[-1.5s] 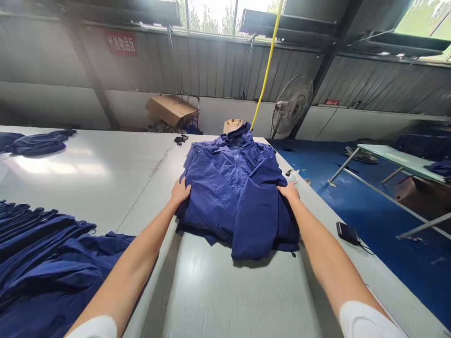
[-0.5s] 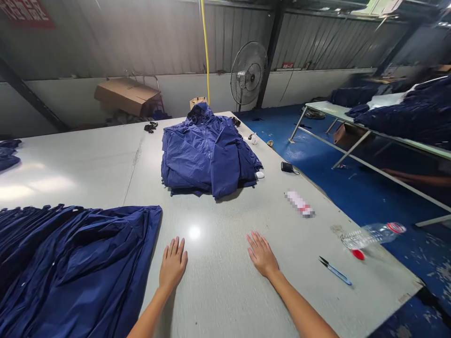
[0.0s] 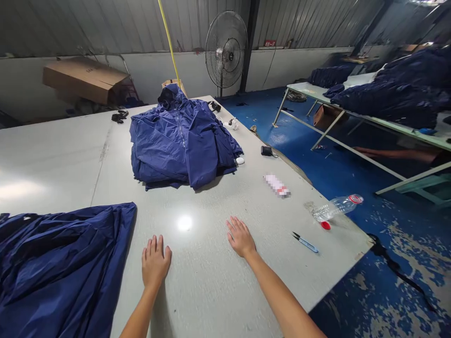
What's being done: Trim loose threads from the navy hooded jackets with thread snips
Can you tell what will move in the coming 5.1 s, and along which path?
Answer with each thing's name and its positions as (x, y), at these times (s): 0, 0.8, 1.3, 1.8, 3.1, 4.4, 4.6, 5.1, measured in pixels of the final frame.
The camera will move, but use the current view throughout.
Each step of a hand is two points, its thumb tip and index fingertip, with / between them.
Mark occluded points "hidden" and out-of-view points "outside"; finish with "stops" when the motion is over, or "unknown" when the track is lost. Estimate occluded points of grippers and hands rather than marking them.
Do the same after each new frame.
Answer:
navy hooded jacket: hidden hidden hidden hidden (61, 309) (213, 250) (227, 244) (202, 258)
left hand: (165, 250)/(160, 238) (169, 246)/(160, 238) (168, 245)/(160, 236) (168, 244)/(164, 234) (106, 321)/(97, 318) (93, 312)/(107, 290) (171, 278)/(171, 275) (174, 274)/(172, 266)
right hand: (228, 236)/(226, 223) (229, 228)/(224, 217) (228, 222)/(223, 214) (228, 206)/(226, 197) (240, 261)/(239, 251) unknown

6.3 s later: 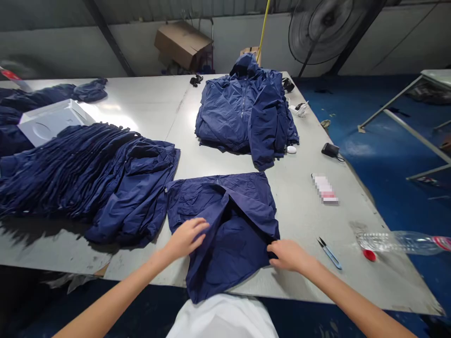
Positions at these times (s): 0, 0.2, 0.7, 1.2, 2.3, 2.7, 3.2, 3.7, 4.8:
navy hooded jacket: (224, 228) (224, 230) (227, 223) (229, 222) (232, 225) (234, 222) (238, 214) (238, 218) (232, 230)
left hand: (203, 238)/(208, 228) (202, 217)/(202, 205) (206, 197)/(209, 187) (207, 198)/(209, 190) (215, 212)/(216, 203) (217, 209)/(217, 201) (221, 205)/(219, 210) (220, 205)/(218, 212) (185, 216)/(188, 213)
right hand: (264, 250)/(266, 249) (259, 217)/(257, 210) (253, 204)/(254, 193) (254, 205)/(254, 195) (253, 218)/(256, 208) (254, 211)/(257, 208) (238, 220)/(241, 230) (238, 222)/(242, 232) (276, 215)/(279, 209)

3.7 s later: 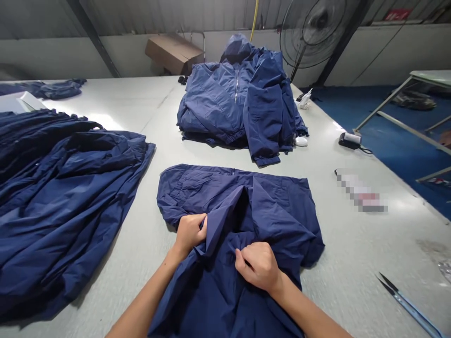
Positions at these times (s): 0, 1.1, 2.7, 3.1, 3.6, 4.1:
navy hooded jacket: (236, 242) (226, 286) (234, 329) (235, 313) outside outside
left hand: (207, 219)/(204, 230) (137, 244)/(149, 236) (248, 204)/(247, 195) (215, 290)/(227, 266) (156, 291)/(159, 291) unknown
right hand: (237, 250)/(246, 272) (300, 234)/(302, 222) outside (268, 265)/(270, 237) (287, 330)/(291, 325) (377, 194)/(364, 173)

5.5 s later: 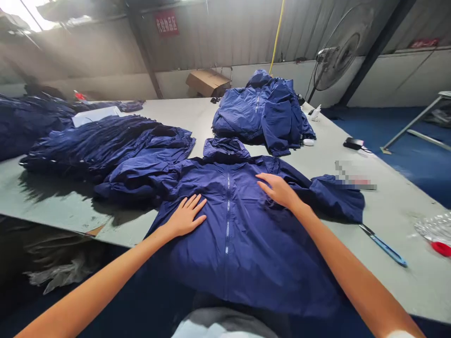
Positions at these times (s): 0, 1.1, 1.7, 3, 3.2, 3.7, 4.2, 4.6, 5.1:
navy hooded jacket: (228, 221) (241, 197) (242, 194) (240, 200) stops
light blue thread snips: (383, 246) (343, 235) (260, 249) (256, 261) (254, 262) (252, 259) (267, 263) (264, 255) (257, 252)
left hand: (205, 216)/(206, 200) (217, 251)/(226, 250) (236, 232)/(237, 246) (240, 243)/(240, 265) (240, 243)/(241, 264) (239, 244)/(243, 260) (240, 244)/(243, 258) (238, 245)/(237, 262) (240, 246)/(236, 255)
right hand: (260, 182)/(256, 177) (337, 239)/(337, 242) (251, 249)/(253, 240) (250, 262)/(250, 251) (249, 262)/(249, 249) (248, 261)/(248, 248) (259, 259)/(261, 248) (256, 255)/(260, 243) (252, 253)/(252, 245)

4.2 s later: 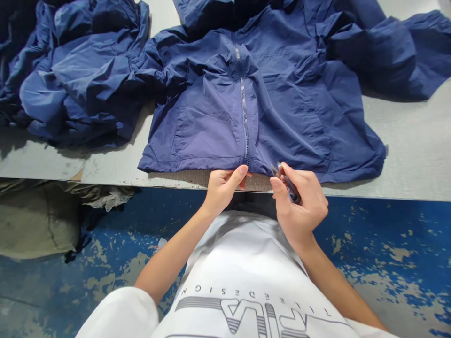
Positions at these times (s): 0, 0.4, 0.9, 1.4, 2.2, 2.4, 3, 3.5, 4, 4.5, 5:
light blue thread snips: (286, 183) (282, 173) (271, 171) (269, 171) (270, 175) (269, 176) (269, 176) (277, 164) (267, 172) (267, 173) (270, 174)
left hand: (246, 165)/(249, 179) (243, 166)/(242, 184) (245, 167)/(241, 177) (246, 170)/(243, 180) (247, 169)/(243, 181) (247, 169)/(243, 181) (248, 170)/(244, 180) (247, 170)/(244, 184) (250, 174)/(247, 186) stops
right hand: (273, 178)/(277, 165) (269, 175)/(275, 160) (263, 173)/(263, 164) (262, 172)/(262, 163) (261, 176)/(263, 168) (261, 177)/(262, 169) (259, 175)/(261, 167) (264, 164)/(268, 153) (260, 176)/(259, 166) stops

